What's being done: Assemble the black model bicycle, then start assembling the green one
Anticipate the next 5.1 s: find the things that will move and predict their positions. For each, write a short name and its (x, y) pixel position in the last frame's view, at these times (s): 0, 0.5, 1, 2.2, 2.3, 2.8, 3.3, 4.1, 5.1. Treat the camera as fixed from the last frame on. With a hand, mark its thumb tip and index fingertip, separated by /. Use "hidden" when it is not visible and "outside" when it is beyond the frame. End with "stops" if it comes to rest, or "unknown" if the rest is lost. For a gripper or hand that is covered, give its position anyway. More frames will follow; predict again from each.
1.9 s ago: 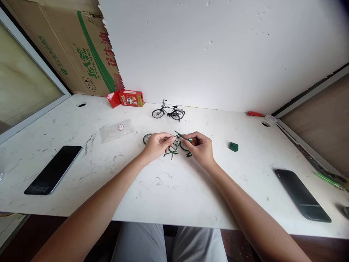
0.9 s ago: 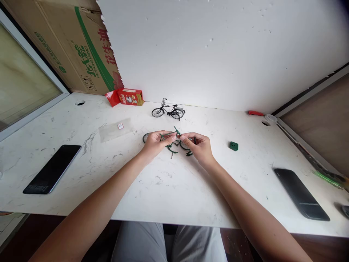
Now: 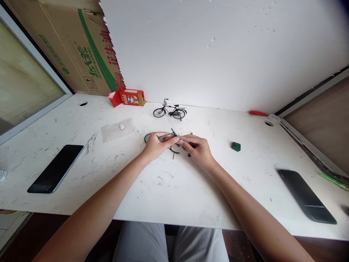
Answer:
green model bicycle frame: (169, 135) (162, 131) (149, 122) (141, 117) (141, 117) (143, 120) (151, 124) (162, 128) (167, 130)
green spoked model wheel: (148, 138) (148, 138) (148, 138) (145, 139) (146, 140) (154, 160) (157, 159) stops
left hand: (180, 140)/(176, 142) (174, 132)/(171, 134) (161, 122)/(157, 125) (151, 115)/(149, 121) (152, 116)/(150, 122) (154, 119)/(151, 126) (161, 125)/(159, 126) (166, 128)/(168, 131) (171, 130)/(173, 130)
right hand: (180, 141)/(176, 139) (181, 140)/(177, 134) (178, 146)/(174, 144) (152, 143)/(151, 142) (156, 142)/(153, 141) (166, 156)/(161, 149) (175, 142)/(168, 140) (170, 144)/(168, 140) (171, 142)/(170, 141)

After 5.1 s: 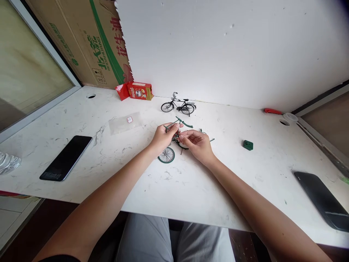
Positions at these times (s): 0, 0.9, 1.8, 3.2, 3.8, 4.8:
left hand: (181, 124)/(183, 125) (178, 122)/(178, 125) (183, 131)/(180, 125) (183, 130)/(182, 127) (185, 130)/(182, 127) (178, 127)/(175, 122)
right hand: (180, 137)/(180, 136) (170, 167)/(169, 168) (185, 133)/(184, 133) (183, 136)/(181, 131) (186, 138)/(184, 133) (190, 138)/(189, 137)

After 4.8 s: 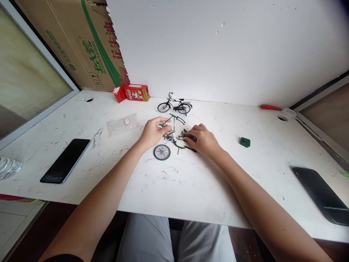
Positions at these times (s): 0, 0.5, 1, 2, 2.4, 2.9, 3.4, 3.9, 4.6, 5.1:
green model bicycle frame: (171, 122) (171, 122) (173, 123) (174, 129) (173, 129) (175, 126) (176, 128) (177, 131) (174, 129) (163, 122)
left hand: (173, 126)/(171, 121) (171, 126)/(169, 123) (172, 126)/(170, 125) (181, 128)/(180, 131) (181, 125)/(178, 130) (178, 124)/(174, 129) (180, 125)/(176, 131) (182, 129)/(179, 134) (182, 128)/(181, 129) (171, 122)/(170, 121)
right hand: (186, 137)/(185, 136) (192, 139)/(196, 133) (192, 144)/(192, 136) (185, 133)/(179, 130) (185, 136)/(185, 125) (190, 144)/(188, 130) (193, 131)/(190, 130) (186, 133)/(185, 130) (184, 136)/(181, 136) (188, 139)/(176, 136)

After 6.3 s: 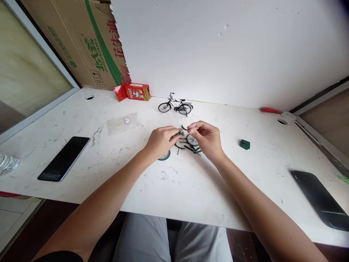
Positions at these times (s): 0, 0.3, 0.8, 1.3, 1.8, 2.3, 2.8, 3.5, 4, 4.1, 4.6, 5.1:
green model bicycle frame: (178, 134) (181, 134) (179, 136) (181, 137) (179, 137) (176, 127) (175, 120) (173, 121) stops
left hand: (182, 135)/(183, 133) (183, 136)/(184, 137) (182, 137)/(185, 122) (183, 139)/(185, 122) (179, 136)/(186, 118) (182, 133)/(175, 106) (182, 127)/(182, 130) unknown
right hand: (187, 130)/(188, 129) (184, 135)/(186, 132) (184, 136)/(182, 136) (182, 137)/(181, 137) (182, 138)/(177, 135) (187, 131)/(187, 130) (186, 131)/(184, 131) (188, 129)/(184, 122) (184, 133)/(186, 131) (185, 133)/(185, 132) (185, 135)/(184, 135) (186, 130)/(183, 131)

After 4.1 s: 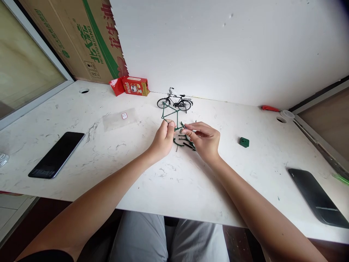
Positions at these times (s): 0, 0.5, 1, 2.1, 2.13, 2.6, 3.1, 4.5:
green model bicycle frame: (171, 118) (171, 118) (171, 116) (176, 122) (176, 122) (177, 124) (178, 124) (158, 108)
left hand: (173, 122)/(174, 128) (174, 123)/(174, 130) (174, 121)/(174, 127) (177, 125)/(177, 132) (177, 125)/(177, 133) (178, 128)/(173, 135) (175, 129)/(173, 136) (162, 110)/(161, 117)
right hand: (184, 129)/(185, 128) (185, 131)/(184, 132) (186, 126)/(182, 127) (184, 129)/(180, 129) (184, 130)/(180, 129) (179, 139)/(177, 135) (175, 143)/(173, 136) (178, 138)/(177, 133)

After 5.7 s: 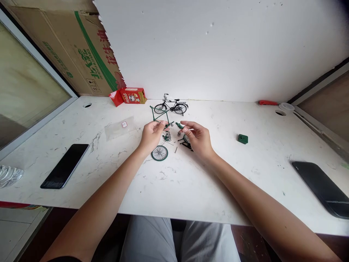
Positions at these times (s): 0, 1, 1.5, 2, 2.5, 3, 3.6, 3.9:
green model bicycle frame: (161, 118) (178, 132) (179, 132) (170, 122) (167, 122) (167, 122) (167, 123) (174, 117)
small green bicycle part: (179, 126) (183, 123) (188, 119) (183, 123) (179, 135) hidden hidden hidden
left hand: (167, 120)/(168, 124) (175, 130)/(174, 138) (175, 137)/(178, 124) (171, 122)/(173, 126) (163, 118)/(169, 125) (168, 126)/(170, 122) (170, 125)/(172, 121) (169, 130)/(163, 107)
right hand: (182, 128)/(180, 123) (186, 125)/(184, 125) (191, 121)/(189, 123) (187, 123)/(184, 127) (180, 132)/(180, 135) (173, 139)/(173, 141) (176, 135)/(176, 137) (183, 125)/(182, 130)

